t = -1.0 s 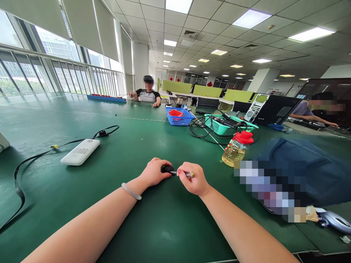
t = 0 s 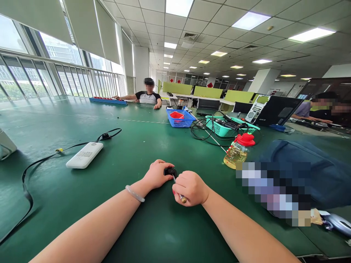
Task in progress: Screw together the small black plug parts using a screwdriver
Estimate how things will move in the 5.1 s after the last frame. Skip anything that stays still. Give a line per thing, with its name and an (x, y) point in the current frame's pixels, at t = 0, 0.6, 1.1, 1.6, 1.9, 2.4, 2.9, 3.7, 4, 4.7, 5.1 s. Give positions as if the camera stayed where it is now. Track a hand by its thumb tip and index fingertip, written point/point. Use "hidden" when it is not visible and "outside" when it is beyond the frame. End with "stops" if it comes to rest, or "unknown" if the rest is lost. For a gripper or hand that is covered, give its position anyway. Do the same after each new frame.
small screwdriver with clear handle: (178, 188) (184, 179) (185, 169) (186, 169) (186, 170) (184, 166) (183, 167) (180, 172) (173, 183) (181, 174) (180, 174)
left hand: (171, 177)/(174, 167) (171, 176)/(172, 168) (168, 171)/(170, 164) stops
right hand: (177, 191)/(179, 195) (178, 178)/(183, 184) (182, 165)/(185, 171) (185, 165)/(185, 171) (183, 165)/(184, 172) (183, 166)/(181, 166) (183, 166)/(181, 168) (178, 173)/(175, 174) (170, 191)/(170, 187) (176, 173)/(177, 177) (176, 174)/(176, 178)

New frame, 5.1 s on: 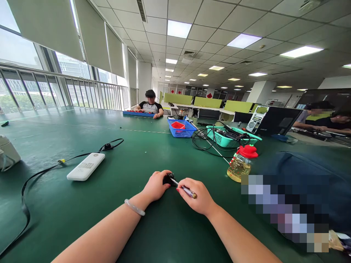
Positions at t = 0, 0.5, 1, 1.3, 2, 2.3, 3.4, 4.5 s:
small screwdriver with clear handle: (183, 188) (187, 178) (187, 178) (187, 178) (187, 180) (188, 181) (182, 186) (185, 180)
right hand: (179, 188)/(179, 192) (184, 180)/(183, 179) (184, 174)/(183, 179) (184, 175)/(183, 180) (184, 178)/(183, 182) (187, 180)/(188, 183) (179, 186)/(178, 189) (183, 179)/(183, 183)

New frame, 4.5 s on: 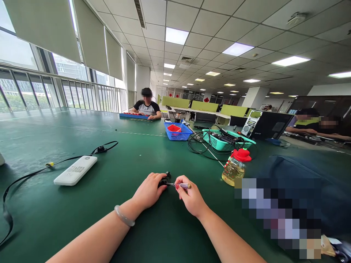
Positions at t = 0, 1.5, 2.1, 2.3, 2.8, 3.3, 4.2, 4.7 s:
small screwdriver with clear handle: (178, 185) (178, 181) (176, 181) (173, 183) (179, 183) (186, 180) (190, 179) (191, 178)
black plug housing: (162, 183) (155, 181) (159, 181) (158, 180) (160, 184) (159, 190) (67, 184) (62, 194)
small black plug insert: (168, 175) (168, 175) (162, 178) (161, 178) (163, 183) (162, 191) (68, 196) (69, 197)
left hand: (165, 185)/(167, 176) (159, 180)/(158, 177) (160, 184)/(162, 174) (159, 184)/(161, 174) (163, 185)/(164, 180) (162, 191)/(161, 189) (69, 183)/(73, 173) (61, 187)/(66, 179)
right hand: (177, 184)/(176, 188) (177, 183)/(174, 180) (175, 184)/(172, 179) (171, 188)/(168, 182) (180, 180)/(175, 183) (191, 172)/(186, 177) (197, 167)/(193, 176) (200, 167)/(196, 175)

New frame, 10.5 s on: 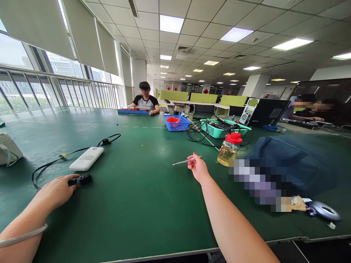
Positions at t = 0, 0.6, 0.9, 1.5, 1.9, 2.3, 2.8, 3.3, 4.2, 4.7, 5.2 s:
small screwdriver with clear handle: (186, 161) (187, 161) (186, 162) (186, 162) (186, 162) (187, 158) (186, 156) (171, 176) (165, 186) (167, 181) (170, 181)
black plug housing: (78, 180) (85, 175) (86, 176) (86, 176) (122, 178) (157, 179) (162, 168) stops
left hand: (75, 183)/(77, 175) (84, 180)/(93, 165) stops
right hand: (193, 151)/(190, 158) (192, 152)/(190, 158) (192, 152)/(190, 159) (192, 152)/(190, 159) (190, 151)/(188, 158) (193, 149)/(190, 155) (189, 152)/(187, 156) (165, 176)/(169, 180) (161, 186)/(164, 187) (163, 180)/(166, 184) (165, 178)/(168, 183)

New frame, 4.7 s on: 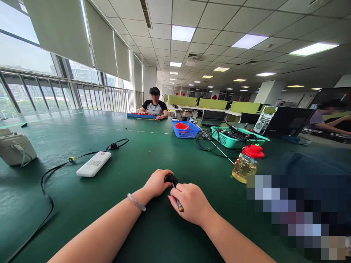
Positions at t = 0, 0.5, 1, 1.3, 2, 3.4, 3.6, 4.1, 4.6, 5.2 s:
small screwdriver with clear handle: (177, 198) (180, 198) (180, 198) (181, 197) (183, 195) (190, 177) (190, 176) stops
right hand: (172, 196)/(175, 200) (174, 194)/(178, 200) (175, 193)/(178, 200) (175, 193)/(178, 200) (178, 191)/(180, 198) (191, 171)/(191, 174) stops

